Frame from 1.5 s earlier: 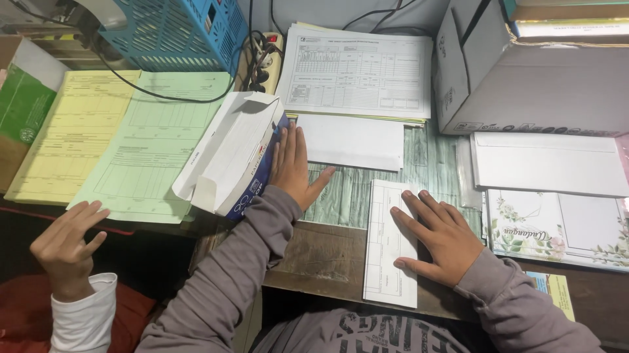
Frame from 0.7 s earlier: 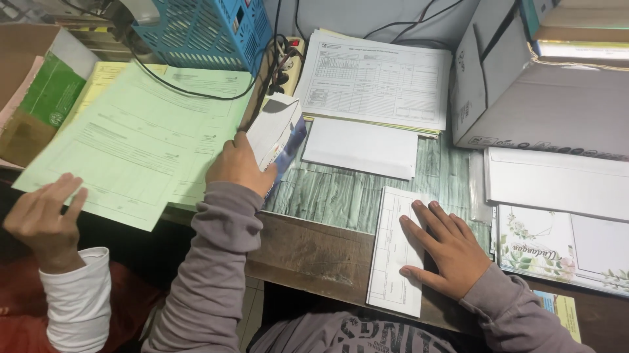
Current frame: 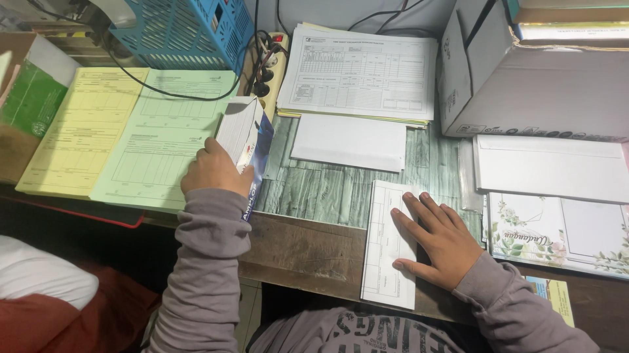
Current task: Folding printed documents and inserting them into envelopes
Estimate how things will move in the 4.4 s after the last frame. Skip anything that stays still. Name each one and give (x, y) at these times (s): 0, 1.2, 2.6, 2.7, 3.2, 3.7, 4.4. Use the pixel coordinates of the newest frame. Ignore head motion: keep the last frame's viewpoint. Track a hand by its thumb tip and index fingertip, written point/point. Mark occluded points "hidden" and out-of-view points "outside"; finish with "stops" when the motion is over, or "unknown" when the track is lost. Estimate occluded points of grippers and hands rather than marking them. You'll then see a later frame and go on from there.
blue and white envelope box: (244, 145) (227, 157) stops
white envelope with patterned flap: (552, 167) (546, 162) (396, 179) (401, 180) (439, 175) (390, 176) (380, 173)
left hand: (252, 169)/(214, 152) (399, 220)/(408, 222) (419, 219)/(412, 208) (422, 218)/(408, 210) (383, 175)/(426, 159) (360, 155)/(366, 151) (358, 167)/(370, 135)
right hand: (396, 265)/(393, 210) (547, 196)/(539, 187) (416, 197)/(428, 142) (416, 197)/(424, 159) (454, 183)/(431, 172) (408, 194)/(402, 175) (399, 189)/(395, 176)

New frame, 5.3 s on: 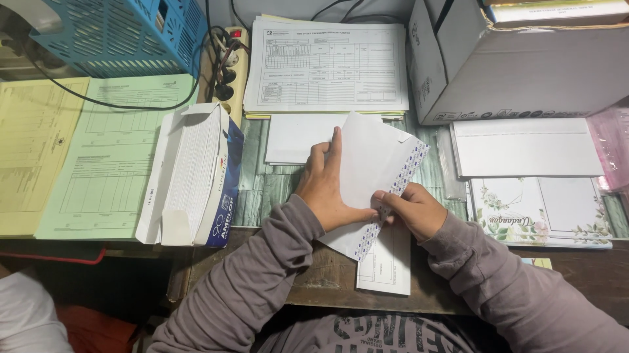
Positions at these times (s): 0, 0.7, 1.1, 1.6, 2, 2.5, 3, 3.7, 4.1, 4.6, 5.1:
folded printed form: (385, 245) (385, 245) (385, 245) (385, 245) (401, 231) (401, 250) (418, 183) (460, 184) (403, 184) (383, 201) (402, 192)
white envelope with patterned flap: (371, 182) (370, 185) (382, 184) (357, 173) (351, 168) (351, 170) (327, 151) (300, 139) (329, 165) (358, 197) (353, 182)
left hand: (375, 217)/(335, 129) (350, 192)/(336, 126) (369, 212)/(349, 130) (342, 190)/(319, 112) (341, 187)/(318, 117) (341, 183)/(317, 116) (330, 158)/(290, 99) (310, 148)/(322, 127) (359, 176)/(366, 153) (365, 224)/(370, 139) (361, 197)/(349, 119)
right hand: (379, 195)/(374, 198) (386, 193)/(380, 193) (376, 191)/(385, 182) (373, 202)/(369, 186) (383, 219)/(390, 159) (404, 202)/(399, 162) (477, 193)/(500, 171) (451, 184)/(456, 163) (399, 185)/(400, 166) (399, 176)/(388, 162) (403, 184)/(401, 150)

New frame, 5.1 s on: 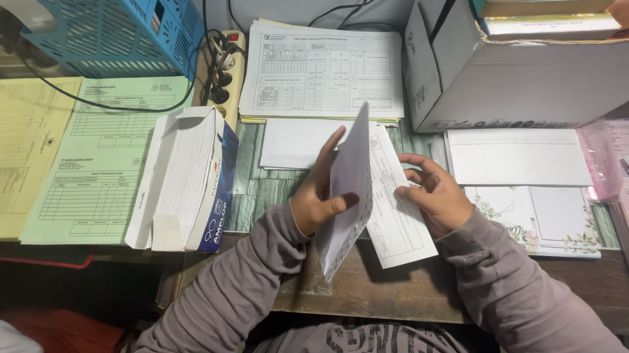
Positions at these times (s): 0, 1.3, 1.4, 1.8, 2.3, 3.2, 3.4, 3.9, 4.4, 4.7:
folded printed form: (397, 201) (391, 184) (390, 186) (399, 178) (385, 187) (399, 181) (401, 180) (405, 179) (400, 182) (415, 166)
white envelope with patterned flap: (349, 190) (340, 167) (340, 168) (344, 171) (334, 166) (342, 162) stops
left hand: (357, 205)/(345, 127) (355, 183)/(307, 120) (354, 184)/(309, 123) (362, 189)/(317, 124) (353, 177)/(302, 117) (361, 181)/(302, 115) (360, 181)/(297, 117) stops
right hand: (398, 192)/(397, 158) (403, 189)/(445, 145) (407, 185)/(424, 153) (425, 177)/(416, 180) (379, 212)/(390, 153) (392, 190)/(408, 149) (392, 192)/(409, 148) (393, 191)/(429, 133) (396, 192)/(406, 153) (392, 199)/(418, 137)

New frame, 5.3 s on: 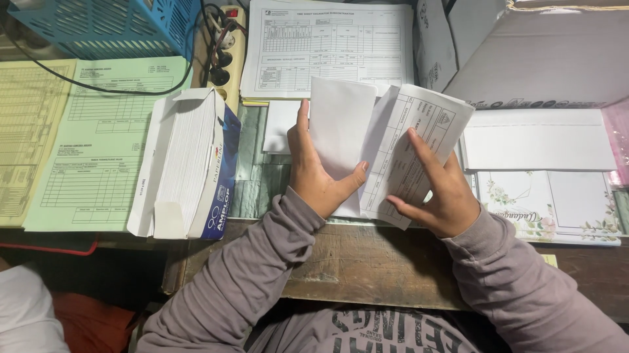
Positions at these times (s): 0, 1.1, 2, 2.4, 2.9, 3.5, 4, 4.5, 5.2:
folded printed form: (415, 155) (411, 169) (423, 171) (417, 166) (403, 167) (401, 170) hidden hidden hidden
white envelope with patterned flap: (344, 145) (351, 151) (375, 167) (379, 169) (369, 166) (373, 172) (370, 177) (361, 172) (381, 167)
left hand: (364, 166)/(302, 98) (370, 170)/(305, 101) (367, 161)/(343, 121) (360, 161)/(354, 131) (359, 162)/(348, 128) (362, 160)/(354, 125) (383, 175)/(360, 132) (369, 159)/(351, 136) (330, 137)/(321, 118)
right hand: (389, 197)/(409, 129) (397, 187)/(411, 139) (406, 171)/(430, 120) (410, 171)/(455, 105) (417, 174)/(421, 134) (408, 175)/(410, 143) (399, 185)/(398, 144) (405, 178)/(399, 158) (418, 163)/(417, 163)

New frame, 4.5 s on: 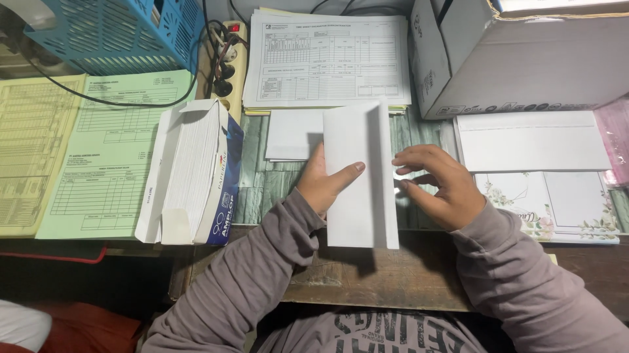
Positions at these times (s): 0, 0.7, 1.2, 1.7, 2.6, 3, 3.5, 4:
white envelope with patterned flap: (359, 176) (368, 173) (316, 138) (317, 136) (327, 129) (317, 135) stops
left hand: (367, 164)/(349, 143) (328, 144)/(320, 125) (327, 161)/(327, 145) (318, 167)/(310, 147) (323, 156)/(275, 114) (352, 177)/(328, 117) (355, 179)/(332, 125) (352, 176)/(332, 126)
right hand: (402, 182)/(395, 162) (414, 167)/(412, 166) (359, 179)/(342, 175) (387, 168)/(372, 144) (376, 168)/(374, 139) (364, 170)/(362, 127) (356, 175)/(354, 136) (356, 174)/(354, 139)

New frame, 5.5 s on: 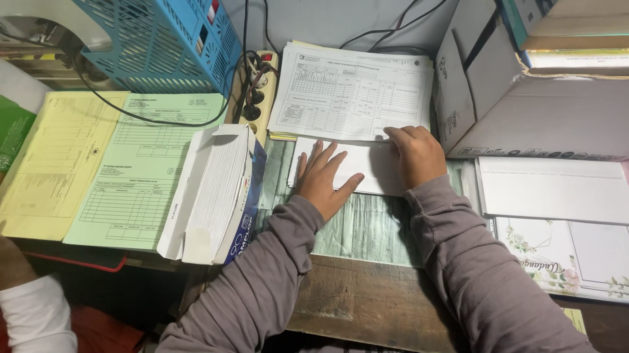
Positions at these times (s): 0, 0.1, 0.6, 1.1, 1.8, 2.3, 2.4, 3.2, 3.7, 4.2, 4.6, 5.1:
white printed form sheet: (352, 97) (351, 98) (353, 98) (359, 102) (345, 127) (342, 132) (361, 136) (379, 236) (395, 263) (404, 270) (392, 271) (375, 261)
left hand: (363, 176)/(346, 154) (361, 173)/(344, 153) (359, 174)/(343, 154) (352, 176)/(327, 140) (329, 161)/(312, 129) (356, 190)/(366, 178) (366, 200)/(387, 188) (390, 295)/(416, 285) (391, 336)/(422, 316) (383, 320)/(402, 264) (384, 289)/(398, 254) (379, 248)/(379, 235)
right hand: (397, 142)/(389, 134) (398, 142)/(391, 134) (395, 149)/(389, 145) (402, 151)/(397, 151) (355, 192)/(360, 185) (392, 188)/(371, 175) (418, 196)/(386, 177) (477, 232)/(457, 204) (460, 245)/(463, 226) (469, 244)/(480, 243) (486, 287)/(445, 267) (422, 276)/(413, 235)

